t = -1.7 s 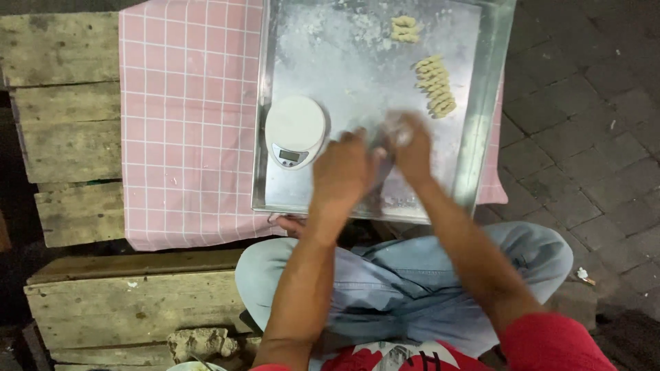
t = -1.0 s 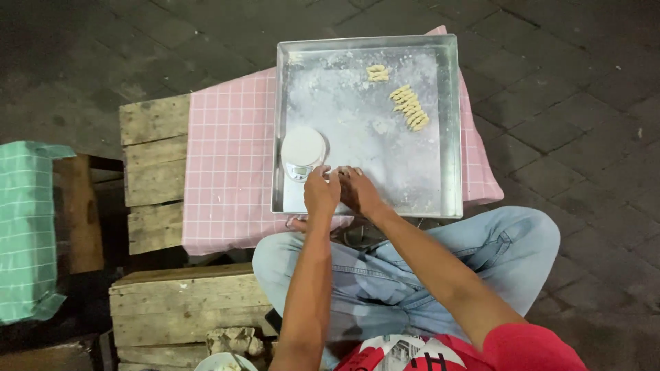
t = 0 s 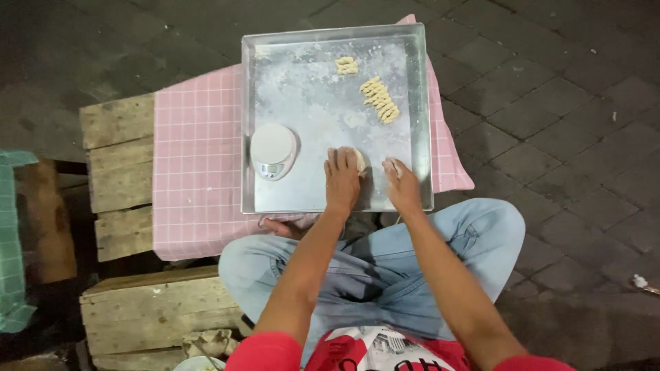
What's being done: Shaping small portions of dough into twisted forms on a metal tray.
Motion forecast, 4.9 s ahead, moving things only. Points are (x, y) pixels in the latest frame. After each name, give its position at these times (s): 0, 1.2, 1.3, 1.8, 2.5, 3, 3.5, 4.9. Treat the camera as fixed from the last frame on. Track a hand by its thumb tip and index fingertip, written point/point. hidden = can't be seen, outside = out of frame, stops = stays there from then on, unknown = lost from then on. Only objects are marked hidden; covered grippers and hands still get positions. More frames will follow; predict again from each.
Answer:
pale dough lump: (355, 162) (353, 138) (353, 136) (374, 171) (370, 129) (375, 162) (367, 118) hidden
left hand: (359, 172)/(350, 149) (352, 209)/(354, 210) (351, 212)/(357, 214) (353, 204)/(355, 207) (350, 207)/(350, 212) (349, 209)/(351, 216) (348, 216)/(353, 218) (345, 217)/(352, 223)
right hand: (386, 163)/(384, 157) (325, 108)/(342, 79) (326, 106)/(342, 78) (360, 182)/(361, 161) (347, 102)/(365, 74) (351, 162)/(363, 140) (346, 91)/(371, 64) unknown

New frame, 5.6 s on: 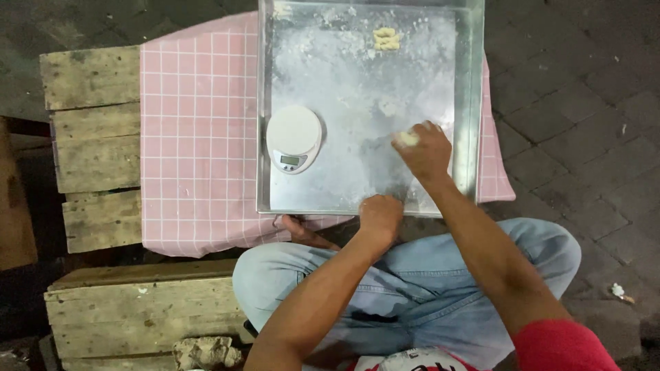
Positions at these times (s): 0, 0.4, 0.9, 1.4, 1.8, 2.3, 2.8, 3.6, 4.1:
pale dough lump: (411, 139) (389, 167) (403, 173) (405, 187) (406, 197) (394, 167) (405, 202) (397, 151) (423, 141)
left hand: (389, 213)/(389, 214) (393, 148)/(374, 164) (410, 162)/(410, 151) (385, 147)/(389, 166) (417, 151)/(388, 141) (405, 160)/(393, 162) (411, 159)/(391, 127) (394, 171)/(379, 140) (438, 139)/(422, 132)
right hand: (395, 133)/(413, 136) (396, 150)/(390, 148) (423, 143)/(391, 157) (403, 164)/(418, 145) (422, 159)/(396, 153) (418, 152)/(405, 150) (418, 156)/(393, 160) (390, 98)/(412, 77) (467, 129)/(499, 124)

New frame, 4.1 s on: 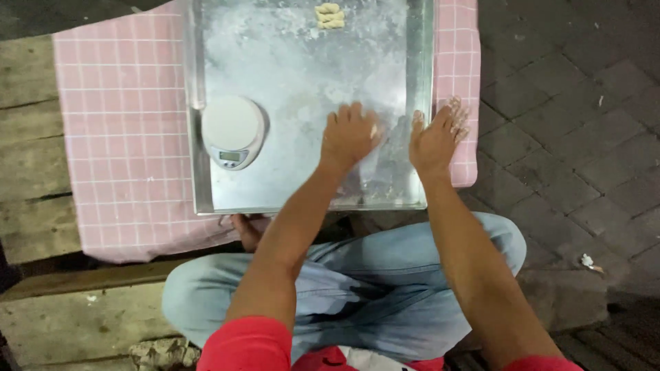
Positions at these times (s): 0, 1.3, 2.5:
pale dough lump: (366, 132) (359, 82) (340, 58)
left hand: (381, 129)/(365, 122) (393, 48)/(358, 2) (383, 19)/outside

